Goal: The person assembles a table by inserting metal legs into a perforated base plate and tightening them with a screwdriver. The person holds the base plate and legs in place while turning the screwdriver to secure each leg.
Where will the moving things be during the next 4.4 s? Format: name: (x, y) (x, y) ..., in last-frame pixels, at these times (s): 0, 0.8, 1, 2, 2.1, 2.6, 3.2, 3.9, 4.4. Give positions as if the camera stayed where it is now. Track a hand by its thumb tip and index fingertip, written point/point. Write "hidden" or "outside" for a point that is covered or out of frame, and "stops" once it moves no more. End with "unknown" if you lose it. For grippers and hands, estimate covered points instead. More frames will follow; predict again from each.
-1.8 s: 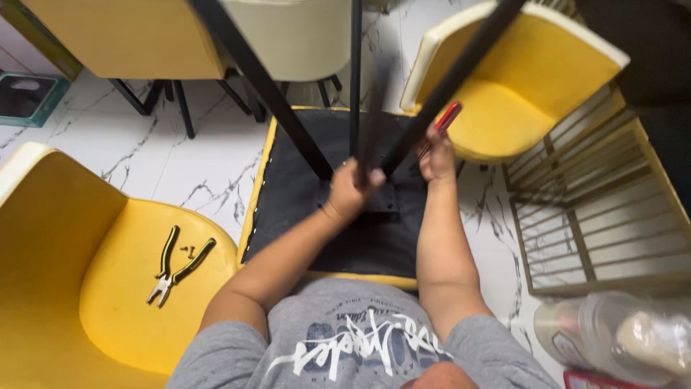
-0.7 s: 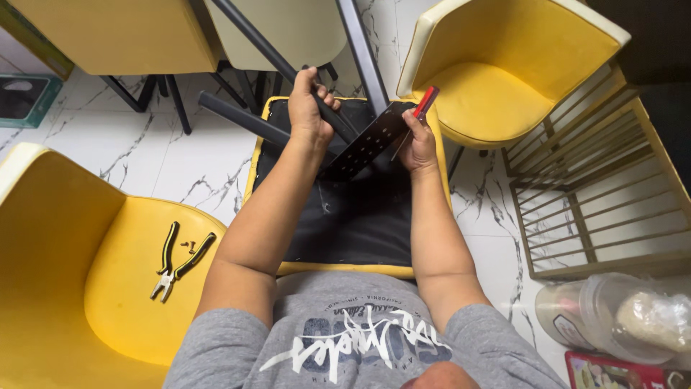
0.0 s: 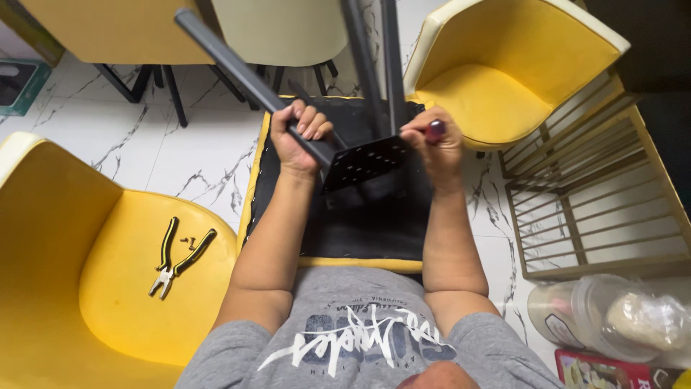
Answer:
black metal legs on perforated base plate: (365, 160) (366, 174) (366, 173) (373, 175) (375, 175) (374, 172) (372, 177) (372, 177) (376, 173)
red-handled screwdriver: (434, 132) (463, 170) (452, 204) (438, 216) (432, 215) (416, 206) (420, 210) stops
left hand: (288, 108)/(294, 119) (323, 167)/(337, 171) (319, 168)/(321, 177) (385, 157)/(382, 159) (390, 149)/(392, 150) (355, 101)/(396, 124) (337, 104)/(389, 133) (381, 147)/(393, 151) (386, 134)/(397, 145)
right hand: (402, 134)/(410, 133) (440, 165)/(438, 155) (428, 202)/(430, 200) (433, 240)/(432, 210) (430, 232)/(427, 208) (418, 216)/(410, 201) (427, 215)/(416, 198) (427, 219)/(413, 203) (428, 214)/(416, 199)

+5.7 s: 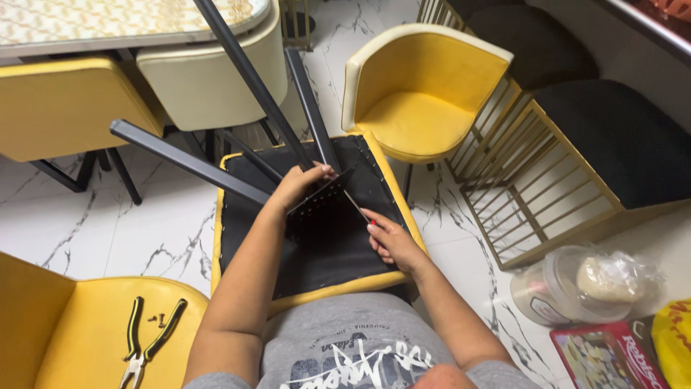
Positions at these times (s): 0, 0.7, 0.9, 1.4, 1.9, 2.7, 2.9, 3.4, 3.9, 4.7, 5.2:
right hand: (369, 229)/(363, 212) (375, 224)/(362, 215) (380, 219)/(363, 214) (372, 227)/(367, 206) (375, 224)/(374, 207) (367, 228)/(367, 220) (366, 234)/(365, 226) (375, 236)/(372, 217) stops

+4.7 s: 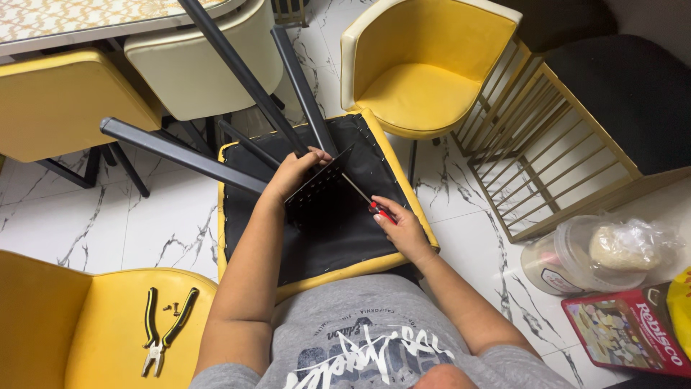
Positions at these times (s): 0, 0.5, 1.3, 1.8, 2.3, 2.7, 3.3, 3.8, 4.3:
right hand: (375, 219)/(371, 199) (379, 216)/(374, 198) (375, 217)/(374, 195) (373, 213)/(366, 214) (372, 211)/(368, 216) (367, 213)/(365, 213) (366, 221)/(369, 212) (381, 211)/(385, 197) (377, 222)/(384, 210)

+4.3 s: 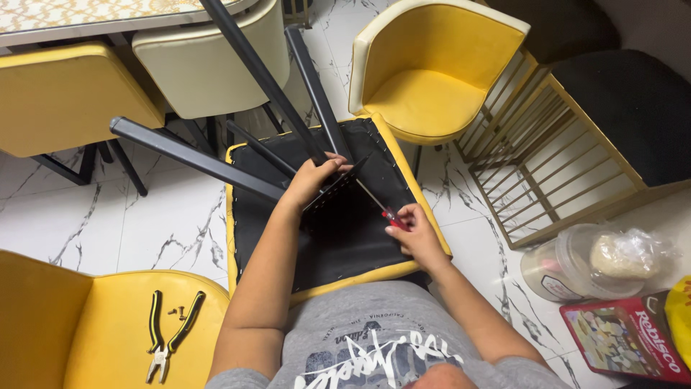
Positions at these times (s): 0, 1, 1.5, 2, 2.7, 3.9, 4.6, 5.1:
left hand: (338, 160)/(346, 160) (338, 160)/(345, 163) (337, 160)/(345, 164) (337, 160)/(345, 165) (336, 161)/(344, 165) (334, 160)/(343, 167) (319, 179)/(326, 176) (342, 172)/(343, 171)
right hand: (390, 228)/(397, 216) (397, 215)/(393, 218) (394, 215)/(387, 220) (387, 222)/(389, 215) (380, 215)/(380, 223) (377, 214)/(371, 213) (380, 212)/(375, 206) (373, 216)/(372, 207)

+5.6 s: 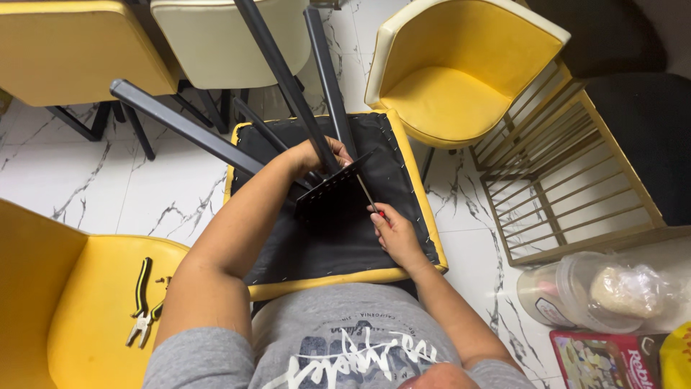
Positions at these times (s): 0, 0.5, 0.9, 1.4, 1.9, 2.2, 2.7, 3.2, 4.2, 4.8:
red-handled screwdriver: (375, 210) (376, 216) (389, 212) (383, 212) (380, 211) stops
left hand: (350, 164)/(349, 165) (351, 166)/(349, 168) (307, 145)/(314, 144) (339, 158)/(339, 148) (341, 158)/(340, 156) (343, 158)/(340, 156) (342, 158)/(340, 151) stops
right hand: (372, 217)/(367, 210) (377, 215)/(368, 216) (387, 228)/(391, 211) (381, 224)/(385, 206) (379, 223)/(386, 207) (378, 224)/(385, 207) (385, 222)/(379, 215) (385, 221)/(378, 217) (385, 218)/(371, 214) (378, 216)/(379, 199)

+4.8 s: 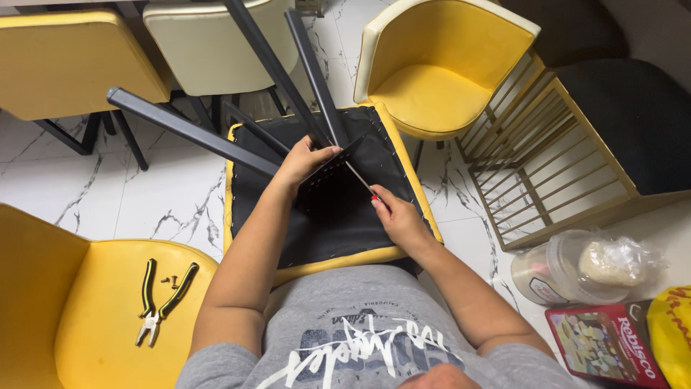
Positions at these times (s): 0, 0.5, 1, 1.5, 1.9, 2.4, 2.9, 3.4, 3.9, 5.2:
red-handled screwdriver: (374, 196) (370, 196) (382, 182) (376, 190) (378, 188) (374, 192) (375, 192) (375, 188) (371, 194) (374, 188)
right hand: (375, 202)/(375, 186) (374, 201)/(366, 205) (382, 186)/(386, 181) (371, 203)/(364, 191) (384, 194)/(378, 181) (379, 192)/(369, 202) (382, 197)/(371, 197) (376, 205)/(383, 189) (375, 204)/(371, 196) (378, 192)/(379, 194)

